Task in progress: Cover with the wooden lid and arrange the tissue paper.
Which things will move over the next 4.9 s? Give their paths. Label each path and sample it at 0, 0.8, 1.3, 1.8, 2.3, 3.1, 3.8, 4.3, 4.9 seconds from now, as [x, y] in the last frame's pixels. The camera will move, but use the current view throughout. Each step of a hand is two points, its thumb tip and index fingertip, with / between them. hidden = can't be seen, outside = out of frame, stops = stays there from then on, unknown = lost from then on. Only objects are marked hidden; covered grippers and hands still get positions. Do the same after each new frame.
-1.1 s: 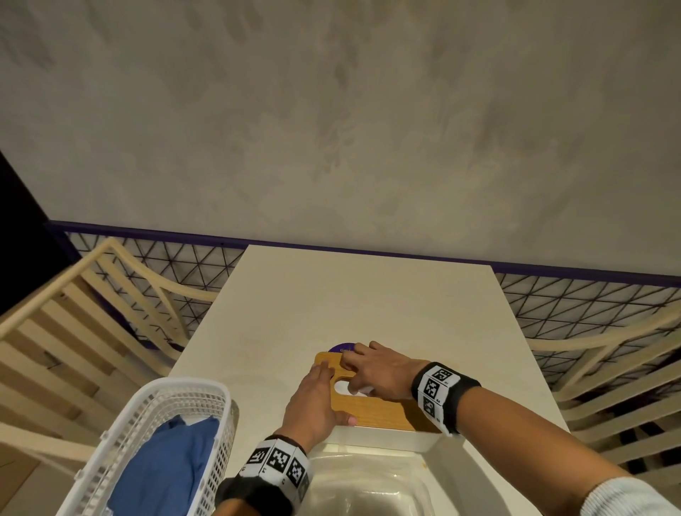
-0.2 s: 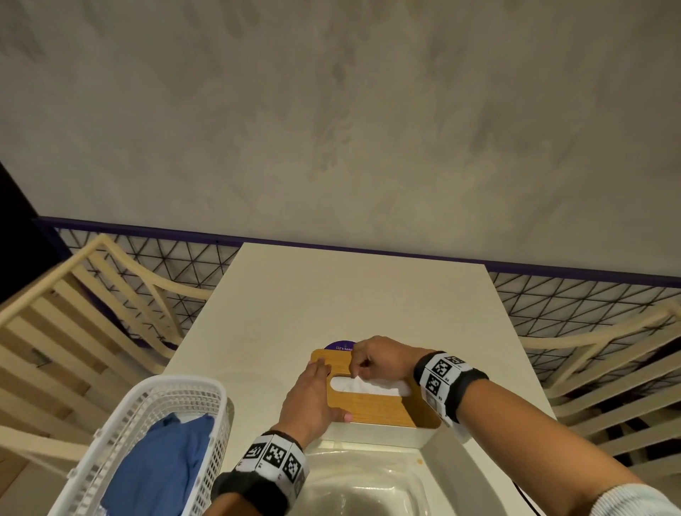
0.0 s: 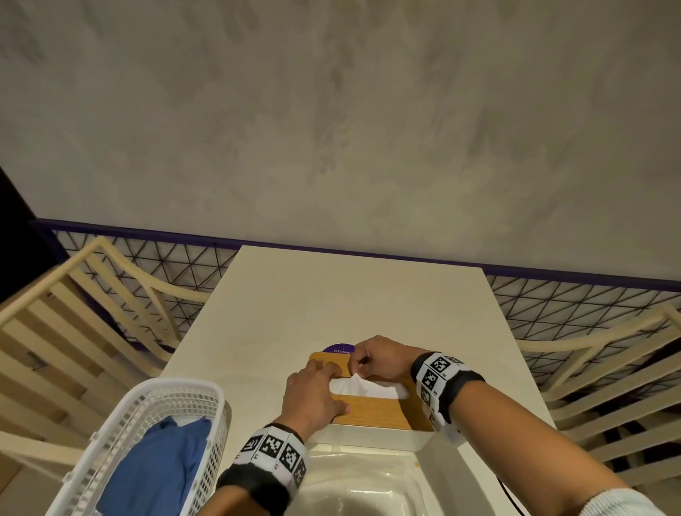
white tissue paper: [367, 387] [371, 385] [380, 384] [368, 366] [374, 376] [375, 379] [369, 382] [369, 379] [373, 378]
left hand: [352, 402]/[340, 366] [350, 369]/[353, 373] [367, 367]/[360, 357] [364, 366]/[365, 366] [360, 366]/[350, 353] [363, 375]/[351, 371] [331, 378]/[333, 371] [329, 360]/[331, 368] [346, 388]/[333, 366]
right hand: [361, 371]/[354, 376] [386, 369]/[375, 380] [388, 363]/[379, 370] [377, 371]/[376, 359] [387, 378]/[383, 376] [391, 385]/[388, 369] [403, 386]/[400, 384] [415, 387]/[411, 389] [403, 375]/[417, 387]

